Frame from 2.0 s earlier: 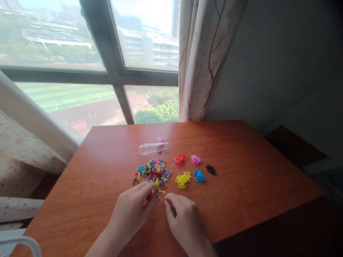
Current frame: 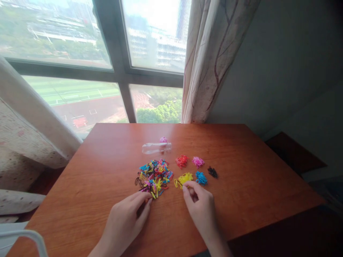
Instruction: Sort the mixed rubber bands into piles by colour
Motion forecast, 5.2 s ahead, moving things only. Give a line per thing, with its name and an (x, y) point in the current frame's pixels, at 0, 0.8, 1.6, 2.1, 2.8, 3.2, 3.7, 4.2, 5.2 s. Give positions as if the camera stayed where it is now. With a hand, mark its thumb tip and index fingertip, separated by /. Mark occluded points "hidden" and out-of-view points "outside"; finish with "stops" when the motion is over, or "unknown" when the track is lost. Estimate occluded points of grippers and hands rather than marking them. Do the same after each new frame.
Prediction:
yellow rubber band: hidden hidden hidden hidden hidden (156, 185) (155, 184) (157, 187) (181, 178)
left hand: (149, 201)/(152, 199) (149, 201)/(152, 199) (147, 200)/(150, 196) (153, 200)/(152, 197) (153, 189)/(155, 191) (151, 186)/(151, 186) (150, 187)/(152, 186) (152, 190)/(153, 191) (179, 180)/(180, 179)
right hand: (186, 188)/(182, 191) (220, 176)/(219, 176) (172, 202)/(167, 204) (172, 203)/(168, 206) (172, 203)/(168, 208) (172, 204)/(169, 209) (172, 203)/(168, 207) (164, 193)/(159, 188) (169, 205)/(165, 210)

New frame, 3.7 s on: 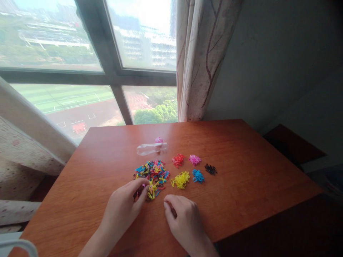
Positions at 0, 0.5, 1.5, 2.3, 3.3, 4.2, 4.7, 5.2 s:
yellow rubber band: (152, 186) (154, 188) (177, 178) hidden hidden hidden hidden hidden
left hand: (146, 189)/(149, 188) (148, 191)/(150, 193) (175, 179)/(177, 179) (141, 197)/(145, 195) (144, 202)/(148, 200) stops
right hand: (169, 204)/(165, 207) (161, 194)/(156, 189) (166, 205)/(163, 210) (173, 197)/(170, 185) (179, 176)/(177, 179) (169, 191)/(165, 194) (165, 194)/(161, 194) (165, 196)/(164, 200)

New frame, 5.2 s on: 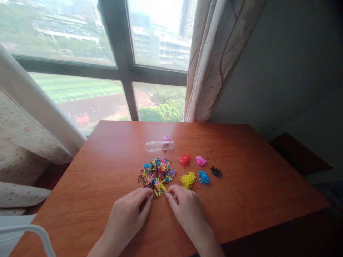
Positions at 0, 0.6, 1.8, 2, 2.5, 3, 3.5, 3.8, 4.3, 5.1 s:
blue rubber band: (165, 191) (176, 204) hidden hidden hidden hidden hidden hidden hidden hidden
red rubber band: hidden hidden hidden hidden (169, 176) (183, 162) (183, 163) hidden hidden hidden
left hand: (149, 198)/(153, 196) (150, 197)/(153, 196) (155, 191)/(161, 190) (157, 189)/(160, 195) (165, 179)/(165, 184) (179, 161)/(179, 165) (180, 162)/(178, 165) (179, 163)/(177, 166) (179, 172)/(180, 176) (148, 196)/(151, 193)
right hand: (169, 194)/(169, 198) (181, 206)/(181, 210) (179, 196)/(174, 196) (179, 198)/(174, 198) (178, 199)/(173, 202) (179, 199)/(173, 201) (179, 200)/(173, 201) (179, 199)/(173, 202) (179, 201)/(173, 202) (166, 200)/(164, 201)

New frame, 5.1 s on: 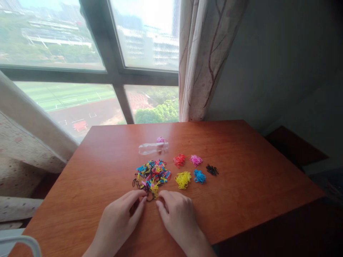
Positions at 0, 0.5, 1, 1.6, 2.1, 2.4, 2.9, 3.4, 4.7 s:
black rubber band: (150, 198) (150, 198) (151, 198) (153, 197) (151, 197) (151, 196) (154, 197) (212, 174) hidden
yellow rubber band: hidden hidden hidden hidden (155, 191) (155, 191) (154, 193) (156, 192) (177, 179)
left hand: (143, 200)/(147, 196) (145, 202)/(148, 203) (148, 198)/(151, 194) (147, 198)/(151, 198) (146, 196)/(147, 195) (145, 196)/(146, 194) (147, 199)/(151, 197) (150, 195)/(153, 195) (171, 180)/(173, 184)
right hand: (162, 203)/(160, 204) (162, 196)/(159, 200) (163, 197)/(158, 197) (161, 198)/(158, 202) (162, 199)/(159, 201) (162, 198)/(159, 199) (161, 199)/(157, 199) (213, 179)/(213, 178) (193, 194)/(186, 193)

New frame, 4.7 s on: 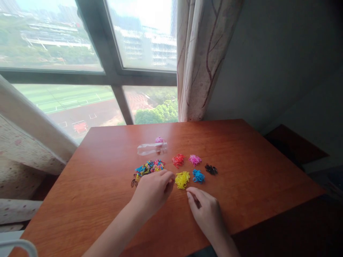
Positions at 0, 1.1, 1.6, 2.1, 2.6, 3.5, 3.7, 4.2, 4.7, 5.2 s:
black rubber band: hidden hidden hidden hidden hidden hidden (148, 193) (160, 200) (215, 172) hidden
left hand: (170, 180)/(172, 184) (157, 175)/(158, 177) (143, 202)/(143, 204) (143, 200)/(145, 199) (144, 200)/(145, 199) (143, 199)/(146, 197) (143, 199)/(147, 197) (154, 202)/(158, 203) (145, 201)/(150, 199) (144, 200)/(147, 197)
right hand: (191, 194)/(185, 193) (186, 197)/(180, 197) (166, 202)/(162, 206) (167, 203)/(163, 207) (167, 203)/(163, 206) (167, 204)/(162, 206) (167, 204)/(162, 204) (167, 202)/(163, 205) (219, 173)/(218, 174) (204, 179)/(202, 179)

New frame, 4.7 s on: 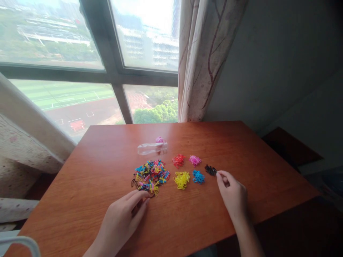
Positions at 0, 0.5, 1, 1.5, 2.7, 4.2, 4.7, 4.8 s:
yellow rubber band: hidden hidden (155, 191) (155, 188) (173, 173) hidden hidden hidden
black rubber band: (152, 196) (152, 196) (152, 196) (152, 196) hidden (151, 194) (213, 171) (213, 171)
left hand: (145, 201)/(149, 199) (144, 200)/(147, 197) (148, 195)/(151, 194) (148, 191)/(149, 192) (171, 173)/(172, 175) (145, 198)/(147, 197) stops
right hand: (219, 174)/(218, 174) (204, 180)/(202, 179) (171, 199)/(166, 201) (171, 200)/(167, 204) (171, 202)/(166, 205) (157, 198)/(155, 203) (216, 171)/(215, 172) (217, 171)/(216, 173)

